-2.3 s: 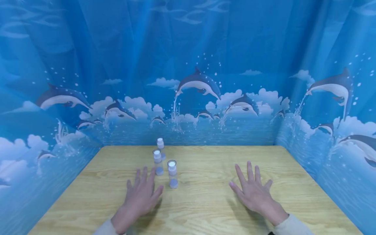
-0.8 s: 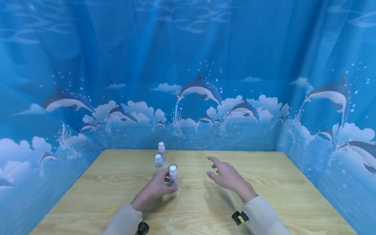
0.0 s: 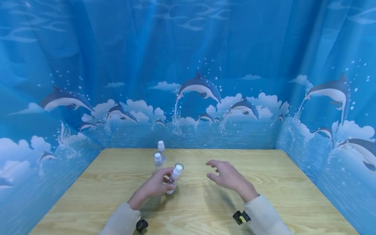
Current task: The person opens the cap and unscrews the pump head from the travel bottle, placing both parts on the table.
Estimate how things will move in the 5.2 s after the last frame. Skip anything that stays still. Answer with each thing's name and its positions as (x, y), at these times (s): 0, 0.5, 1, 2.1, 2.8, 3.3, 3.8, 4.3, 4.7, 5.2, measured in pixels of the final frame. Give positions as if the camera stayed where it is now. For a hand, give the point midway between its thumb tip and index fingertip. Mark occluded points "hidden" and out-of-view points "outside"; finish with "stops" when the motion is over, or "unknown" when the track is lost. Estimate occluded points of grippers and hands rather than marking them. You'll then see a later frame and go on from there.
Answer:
clear travel bottle: (172, 185) (176, 188) (180, 196) (182, 198) (184, 200) (179, 198) (178, 197) stops
white pump head: (177, 172) (186, 180) (191, 189) (193, 193) (195, 194) (190, 192) (188, 191) stops
clear plastic cap: (178, 170) (188, 178) (194, 188) (196, 191) (198, 192) (205, 189) (205, 189) (210, 185) (216, 180) (224, 175)
left hand: (176, 183) (181, 191) (184, 199) (186, 202) (187, 203) (181, 202) (179, 201) (179, 200) stops
right hand: (206, 171) (198, 178) (191, 186) (192, 194) (194, 196) (205, 191) (205, 191) (208, 186) (213, 182) (222, 176)

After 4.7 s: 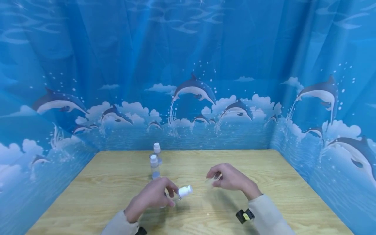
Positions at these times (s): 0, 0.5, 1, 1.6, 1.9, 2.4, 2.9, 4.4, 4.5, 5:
clear plastic cap: (211, 181) (220, 176) (224, 172) (227, 169) (229, 169) (234, 169) (237, 171) hidden hidden hidden
right hand: (209, 182) (218, 177) (223, 173) (228, 171) (230, 170) (235, 169) stops

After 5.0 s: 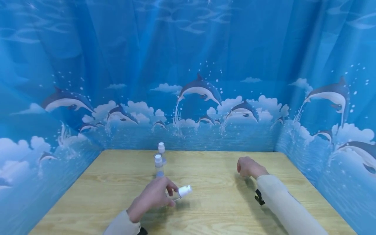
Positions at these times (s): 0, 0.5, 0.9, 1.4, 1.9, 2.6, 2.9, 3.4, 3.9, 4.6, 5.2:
clear travel bottle: (174, 197) (174, 197) (174, 196) (176, 198) (177, 199) (178, 200) stops
white pump head: (184, 191) (185, 190) (185, 190) (187, 192) (188, 193) (189, 194) stops
left hand: (176, 199) (176, 200) (176, 199) (178, 200) (179, 202) (181, 203) stops
right hand: (241, 173) (240, 174) (229, 167) (213, 177) (206, 185) (196, 193) (194, 196) (192, 198) (190, 200) (188, 200) (187, 197)

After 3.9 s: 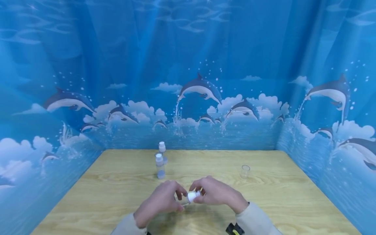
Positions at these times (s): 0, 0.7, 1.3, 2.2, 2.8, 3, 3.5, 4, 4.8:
right hand: (191, 198) (189, 198) (188, 195) (187, 194) (187, 191) (188, 192) stops

